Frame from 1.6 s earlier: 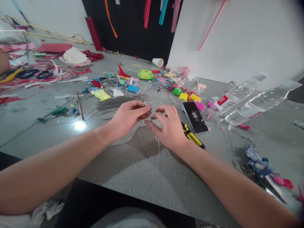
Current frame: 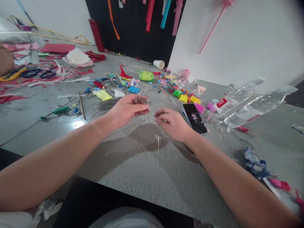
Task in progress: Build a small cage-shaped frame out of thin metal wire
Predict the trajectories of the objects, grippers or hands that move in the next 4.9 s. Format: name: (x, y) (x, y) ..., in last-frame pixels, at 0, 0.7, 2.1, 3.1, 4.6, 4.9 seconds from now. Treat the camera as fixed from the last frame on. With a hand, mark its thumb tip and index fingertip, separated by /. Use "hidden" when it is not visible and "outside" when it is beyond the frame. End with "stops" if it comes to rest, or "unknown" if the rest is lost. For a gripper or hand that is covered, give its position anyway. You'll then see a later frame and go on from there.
small wire cage frame: (143, 105) (143, 108) (144, 110) (143, 110) (144, 111) (143, 114)
left hand: (149, 105)/(147, 100) (150, 109)/(144, 107) (153, 113)/(150, 111) (153, 114)/(151, 111) (154, 117)/(151, 114) (154, 119)/(150, 116)
right hand: (157, 119)/(157, 126) (161, 118)/(167, 127) (160, 120)/(162, 112) (158, 116)/(157, 119) (156, 119)/(158, 123) (158, 125)/(161, 128)

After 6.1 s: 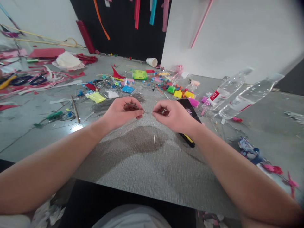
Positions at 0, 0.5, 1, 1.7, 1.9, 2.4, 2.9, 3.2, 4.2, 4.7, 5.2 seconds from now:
small wire cage frame: (133, 108) (133, 113) (132, 109) (131, 109) (131, 108) (135, 112) (138, 115) (136, 112) (135, 109) (135, 111) (134, 113)
left hand: (145, 112)/(140, 110) (144, 116)/(142, 116) (143, 114)/(140, 111) (142, 112)/(139, 111) (143, 111)/(140, 110) (146, 114)/(144, 113) (148, 117)/(146, 117) (147, 115)/(145, 114) (146, 112)/(142, 111) (146, 115)/(143, 113) (143, 115)/(144, 115)
right hand: (154, 115)/(155, 117) (154, 119)/(157, 118) (154, 113)/(154, 116) (153, 113)/(155, 115) (154, 114)/(155, 116) (153, 115)/(152, 118) (155, 118)/(154, 118) (155, 117)/(154, 119) (160, 115)/(159, 116) stops

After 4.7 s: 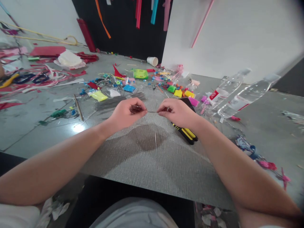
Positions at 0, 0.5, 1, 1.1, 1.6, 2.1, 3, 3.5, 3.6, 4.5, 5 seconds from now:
small wire cage frame: (137, 110) (136, 111) (135, 111) (134, 110) (135, 108) (134, 105) (136, 105) (135, 106) (135, 106) (137, 108) (138, 108)
left hand: (147, 113)/(144, 111) (145, 113)/(146, 113) (146, 113)/(143, 115) (146, 113)/(143, 113) (147, 111)/(143, 108) (146, 109)/(141, 101) (145, 108)/(147, 102) (145, 112)/(145, 109) (145, 111)/(144, 108) (146, 110)/(146, 108) (146, 112)/(148, 107)

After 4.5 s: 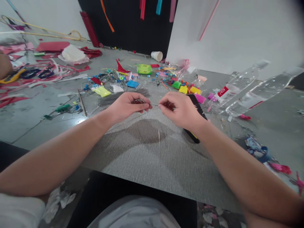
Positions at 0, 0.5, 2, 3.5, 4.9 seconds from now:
small wire cage frame: (141, 104) (141, 104) (142, 107) (144, 113) (145, 112)
left hand: (150, 106)/(150, 104) (150, 108)/(152, 103) (152, 112)/(151, 109) (151, 112)/(152, 114) (152, 115)/(154, 115)
right hand: (162, 106)/(161, 109) (161, 105)/(162, 108) (161, 109)/(171, 109) (158, 108)/(163, 108) (160, 110)/(164, 110)

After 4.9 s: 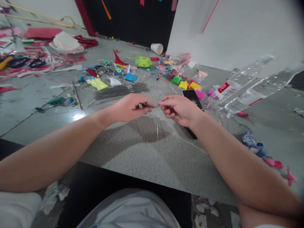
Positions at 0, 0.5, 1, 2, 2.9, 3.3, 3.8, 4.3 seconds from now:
small wire cage frame: (144, 106) (142, 104) (141, 101) (137, 97) (140, 100) (142, 105) (140, 101) (140, 102)
left hand: (151, 110)/(153, 110) (149, 104)/(149, 107) (149, 102)/(148, 105) (146, 98)/(147, 101) (149, 102)/(149, 104) (150, 104)/(151, 108) (149, 104)/(149, 107) (147, 102)/(149, 104)
right hand: (159, 105)/(164, 105) (162, 98)/(167, 104) (163, 98)/(167, 100) (164, 99)/(160, 101) (162, 99)/(163, 102) (165, 100)/(164, 105) (161, 100)/(161, 103) (163, 98)/(160, 101)

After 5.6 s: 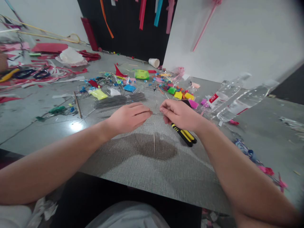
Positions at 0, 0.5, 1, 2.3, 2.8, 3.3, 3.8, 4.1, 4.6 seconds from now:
left hand: (145, 117)/(153, 117) (144, 114)/(149, 116) (143, 114)/(146, 113) (144, 113)/(148, 112) (143, 112)/(147, 112) (146, 116)/(149, 114) stops
right hand: (161, 110)/(163, 115) (162, 115)/(161, 114) (162, 114)/(163, 120) (157, 111)/(156, 112) (160, 109)/(158, 110) (164, 110)/(162, 115) (165, 112)/(165, 115) (165, 112)/(164, 115) (169, 110)/(163, 112)

